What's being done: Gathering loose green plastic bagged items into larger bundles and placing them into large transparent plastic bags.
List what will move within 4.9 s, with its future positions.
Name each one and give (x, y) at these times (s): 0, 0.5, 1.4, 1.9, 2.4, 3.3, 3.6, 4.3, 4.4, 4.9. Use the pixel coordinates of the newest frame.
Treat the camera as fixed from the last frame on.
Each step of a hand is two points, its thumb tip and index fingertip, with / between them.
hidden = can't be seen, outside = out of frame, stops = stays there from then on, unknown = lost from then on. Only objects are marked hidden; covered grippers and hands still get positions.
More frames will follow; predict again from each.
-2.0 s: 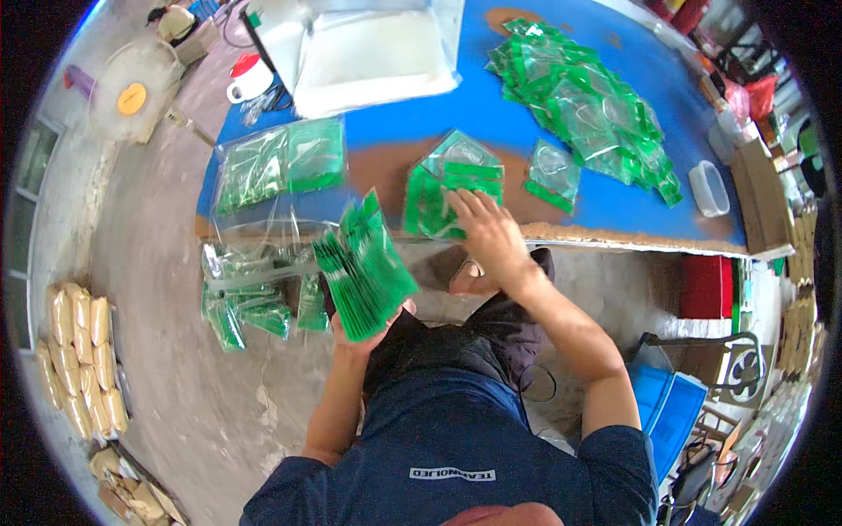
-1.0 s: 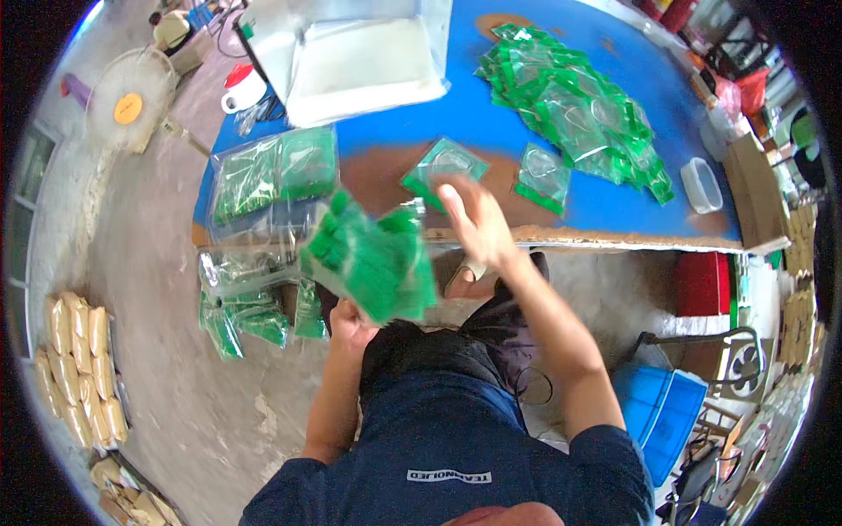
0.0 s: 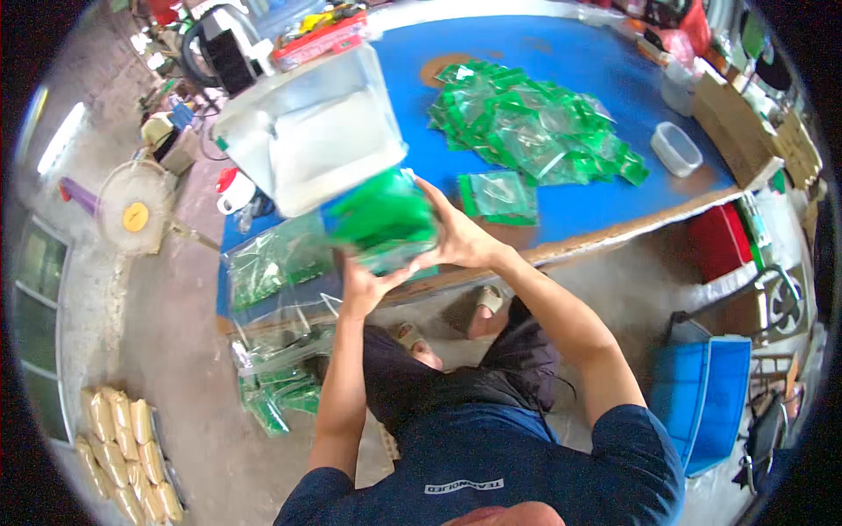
thick stack of green packets: (382, 221) (393, 228) (403, 233) (395, 259) (395, 297) (387, 326) (405, 234) (432, 243) (421, 293) (345, 294)
large transparent bag of green packets: (283, 270) (283, 270) (283, 270) (283, 270) (283, 270) (283, 270) (286, 277) (318, 269) (325, 269) (349, 268)
left hand: (406, 271)/(382, 223) (413, 264)/(356, 204) (412, 273)/(378, 221) (412, 300)/(401, 254) (362, 295)/(370, 264) (315, 344)/(303, 334) (286, 339)/(277, 319) (361, 274)/(357, 268) (357, 270)/(353, 265) (411, 249)/(394, 237)
right hand: (414, 271)/(417, 176) (407, 268)/(414, 198) (415, 272)/(414, 214) (426, 287)/(439, 240) (439, 297)/(412, 304) (408, 347)/(400, 273) (410, 258)/(427, 208) (441, 249)/(456, 215) (434, 301)/(418, 268) (369, 259)/(364, 255)

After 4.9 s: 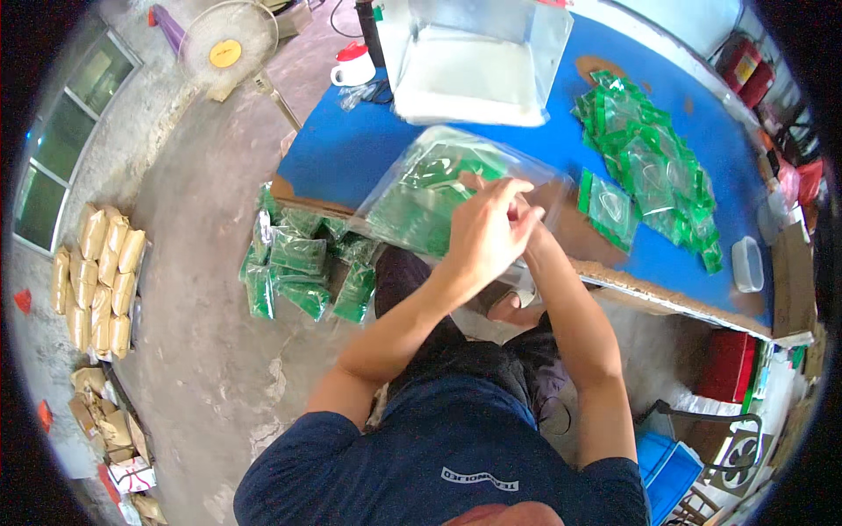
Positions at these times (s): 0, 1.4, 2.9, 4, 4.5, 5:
large transparent bag of green packets: (447, 195) (475, 203) (456, 190) (395, 167) stops
small stack of green and clear packets: (608, 209) (608, 209) (604, 207) (516, 243) (500, 269) (499, 270)
loose pile of green packets: (651, 160) (651, 160) (651, 160) (651, 160) (657, 170) (638, 175)
left hand: (534, 210)/(524, 190) (426, 175)/(428, 145) (451, 211)/(475, 186) (515, 268)/(517, 266) (502, 295)/(498, 279) (498, 297)/(497, 278)
right hand: (472, 196)/(463, 190) (487, 217)/(515, 179) (583, 240)/(612, 214) (575, 259)/(582, 231) (639, 158)/(665, 137) (582, 178)/(600, 153)

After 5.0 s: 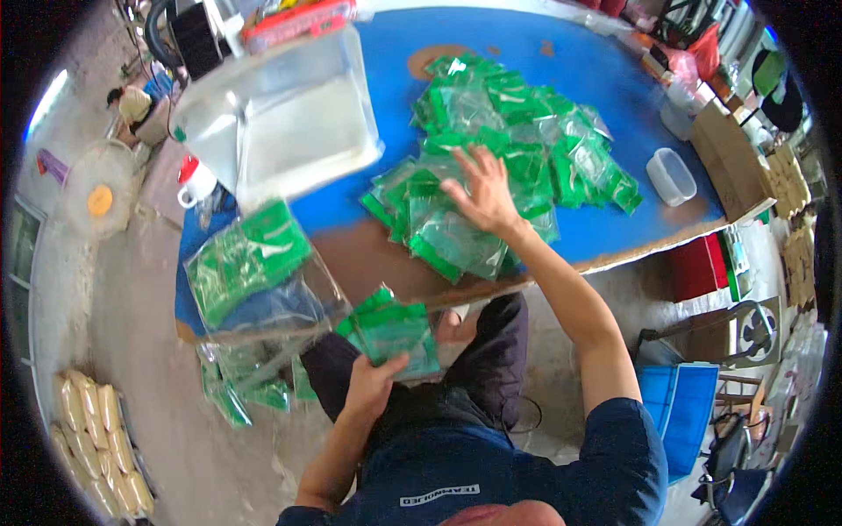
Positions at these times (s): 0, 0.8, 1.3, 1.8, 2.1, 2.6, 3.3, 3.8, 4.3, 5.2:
small stack of green and clear packets: (392, 334) (384, 329) (397, 323) (374, 325) (399, 377) (344, 353) (378, 381) (371, 340) (374, 328) (367, 339)
green plastic packet: hidden hidden hidden (408, 214) (404, 299) hidden hidden hidden hidden hidden
green plastic packet: hidden hidden hidden hidden (422, 241) (405, 298) hidden hidden hidden hidden
green plastic packet: hidden hidden hidden hidden hidden (430, 249) (409, 291) hidden hidden hidden
green plastic packet: hidden hidden hidden hidden (382, 222) (382, 222) (382, 222) (382, 222) (382, 221) (377, 298)
left hand: (403, 358)/(398, 337) (400, 342)/(398, 327) (420, 341)/(414, 320) (385, 347)/(384, 329) (399, 381)/(396, 364) (362, 381)/(358, 350) (395, 391)/(384, 355) (385, 363)/(385, 336) (385, 355)/(387, 334) (382, 358)/(381, 338)
right hand: (437, 202)/(451, 161) (430, 325)/(411, 309) (435, 323)/(424, 302) (412, 253)/(412, 217) (443, 328)/(416, 311) (442, 318)/(424, 297) (440, 312)/(428, 292) (426, 232)/(438, 201) (397, 244)/(404, 203) (426, 312)/(404, 290)

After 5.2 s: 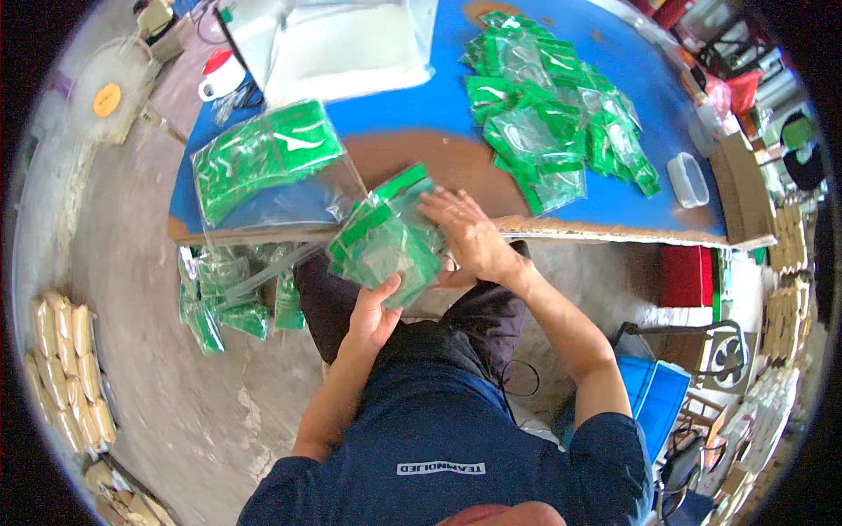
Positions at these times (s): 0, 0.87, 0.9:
green plastic packet: hidden (491, 143) (471, 155)
right hand: (449, 232)/(432, 205) (455, 205)/(475, 157) (446, 223)/(464, 167)

